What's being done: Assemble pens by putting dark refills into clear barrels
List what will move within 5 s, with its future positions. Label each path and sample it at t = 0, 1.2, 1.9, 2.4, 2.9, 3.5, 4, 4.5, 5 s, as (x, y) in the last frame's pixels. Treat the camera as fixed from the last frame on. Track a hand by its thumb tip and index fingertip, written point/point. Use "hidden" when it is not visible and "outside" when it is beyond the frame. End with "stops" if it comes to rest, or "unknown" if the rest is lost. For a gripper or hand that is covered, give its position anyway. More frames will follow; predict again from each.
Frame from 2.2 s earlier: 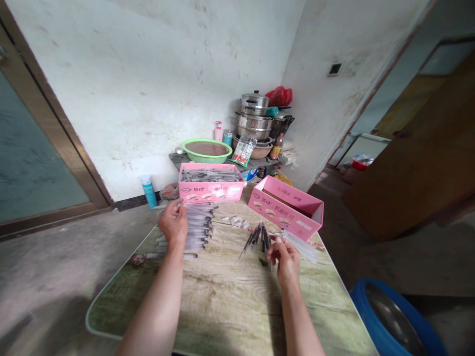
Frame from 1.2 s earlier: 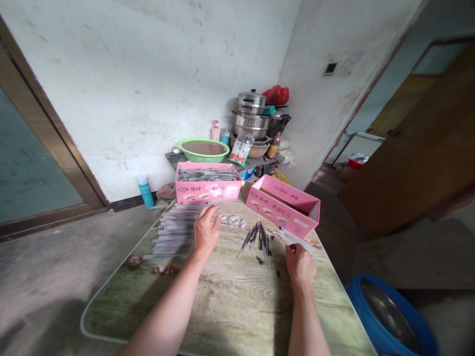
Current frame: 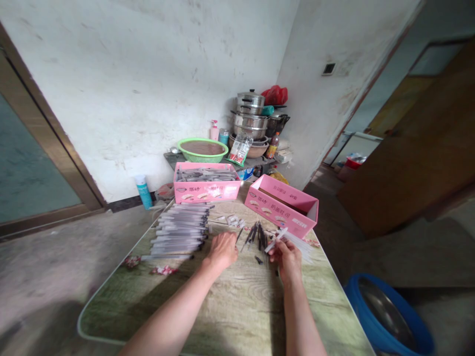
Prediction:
clear pen barrel: (276, 240) (291, 240) (279, 240) (280, 239) (282, 239) (284, 239) (276, 239) (271, 239) (271, 239)
dark pen refill: (239, 235) (259, 241) (257, 243) hidden hidden hidden hidden hidden hidden
left hand: (233, 246)/(235, 244) (243, 243)/(245, 244) (253, 243)/(251, 243) (250, 239)/(257, 235) (250, 239)/(252, 244) (243, 228)/(244, 232) (251, 236)/(248, 238) (253, 240)/(252, 242) (254, 241)/(251, 242)
right hand: (277, 239)/(277, 240) (288, 239)/(292, 242) (277, 239)/(278, 240) (279, 239)/(282, 241) (282, 240)/(286, 242) (284, 240)/(287, 242) (274, 239)/(276, 240) (269, 239)/(270, 239) (268, 238)/(269, 240)

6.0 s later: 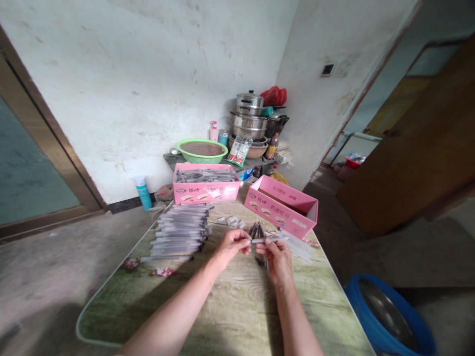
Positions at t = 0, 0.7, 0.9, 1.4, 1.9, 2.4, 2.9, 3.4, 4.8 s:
clear pen barrel: (269, 239) (269, 240) (269, 239) (268, 240) (272, 241) (269, 243) (259, 241) (248, 242) (250, 240)
left hand: (253, 240)/(251, 241) (256, 244)/(250, 240) (252, 235)/(250, 245) (255, 243)/(251, 247) (219, 231)/(217, 231) (224, 235)/(224, 234) (238, 229)/(239, 226) (239, 229)/(239, 229) (244, 228)/(244, 223)
right hand: (266, 240)/(267, 241) (266, 239)/(267, 242) (266, 240)/(268, 242) (265, 240)/(268, 243) (268, 239)/(270, 241) (266, 241)/(266, 242) (261, 243)/(256, 240) (255, 248)/(249, 248) (254, 245)/(251, 249)

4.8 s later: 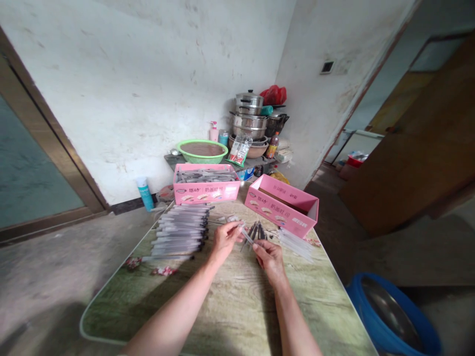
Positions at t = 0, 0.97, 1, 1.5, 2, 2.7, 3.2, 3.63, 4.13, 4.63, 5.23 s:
clear pen barrel: (249, 239) (170, 210) (167, 209) hidden hidden hidden hidden hidden hidden hidden hidden
clear pen barrel: hidden hidden hidden (290, 245) (280, 244) (288, 239) (295, 240) (293, 239) (276, 240) (280, 240) (274, 239)
dark pen refill: hidden (247, 238) (247, 238) (247, 238) (247, 238) (249, 239) (261, 242) (262, 242) (257, 244) hidden hidden
small black pen tip: hidden (257, 260) (257, 260) (257, 260) (257, 260) (257, 260) (257, 260) (257, 260) (257, 260) (259, 262) (254, 245)

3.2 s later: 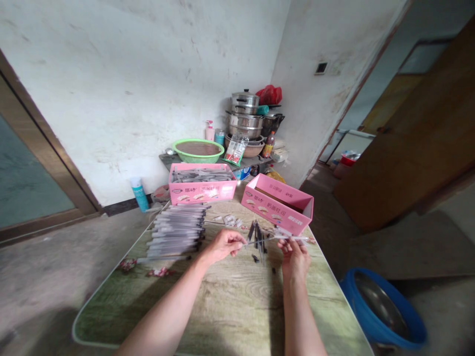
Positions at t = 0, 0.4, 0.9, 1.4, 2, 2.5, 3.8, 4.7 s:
clear pen barrel: (291, 237) (289, 237) (273, 238) (277, 238) (271, 237) (267, 237) stops
small black pen tip: (255, 258) (255, 258) (255, 258) (256, 260) (251, 243) (250, 243) hidden hidden
left hand: (245, 245)/(246, 245) (245, 244)/(246, 244) (249, 245)/(251, 239) (255, 260)/(258, 265) (254, 245)/(250, 243) (253, 244)/(250, 242) (252, 242)/(248, 241) (245, 239)/(246, 229)
right hand: (289, 237)/(293, 240) (288, 238)/(292, 241) (272, 237)/(276, 238) (278, 237)/(279, 237) (272, 237)/(274, 238) (267, 236)/(270, 239) stops

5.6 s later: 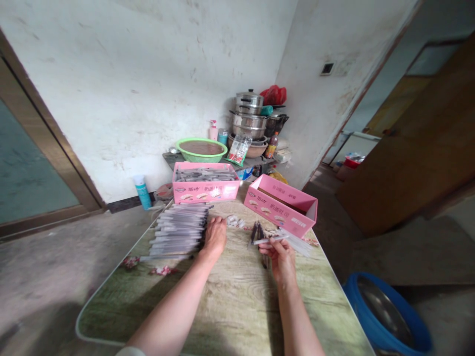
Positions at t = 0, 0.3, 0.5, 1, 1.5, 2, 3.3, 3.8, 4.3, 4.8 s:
clear pen barrel: (271, 239) (268, 241) (262, 246) (247, 241) (248, 242) (249, 240) (265, 237) (258, 240) (249, 244) (170, 203)
left hand: (221, 226)/(227, 225) (225, 229)/(228, 227) (238, 227)/(239, 225) (240, 225)/(239, 224) (245, 229)/(241, 231) (247, 228)/(246, 229) (256, 248)/(258, 248) (256, 246)/(254, 248) (251, 235)/(249, 235) (172, 204)/(164, 197)
right hand: (270, 239)/(273, 242) (269, 239)/(270, 242) (265, 240)/(262, 243) (253, 245)/(246, 252) (253, 246)/(246, 253) (255, 244)/(248, 250) (264, 239)/(261, 236) (257, 241)/(253, 235) (249, 246)/(245, 244) (250, 244)/(248, 239)

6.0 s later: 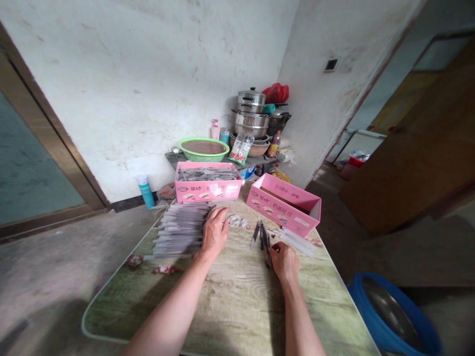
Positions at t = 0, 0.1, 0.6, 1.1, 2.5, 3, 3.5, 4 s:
dark pen refill: hidden hidden (262, 249) (251, 239) (242, 242) (233, 234) (239, 230) (244, 231)
left hand: (226, 219)/(231, 208) (230, 223)/(236, 213) (235, 231)/(240, 223) (252, 236)/(251, 239) (243, 228)/(240, 234) (236, 222)/(239, 226) (244, 234)/(244, 227) (244, 236)/(245, 233)
right hand: (270, 248)/(271, 250) (269, 249)/(269, 251) (271, 251)/(270, 255) (256, 246)/(255, 251) (292, 249)/(294, 248) (293, 247)/(295, 246) (294, 247)/(296, 246) (290, 250)/(292, 255)

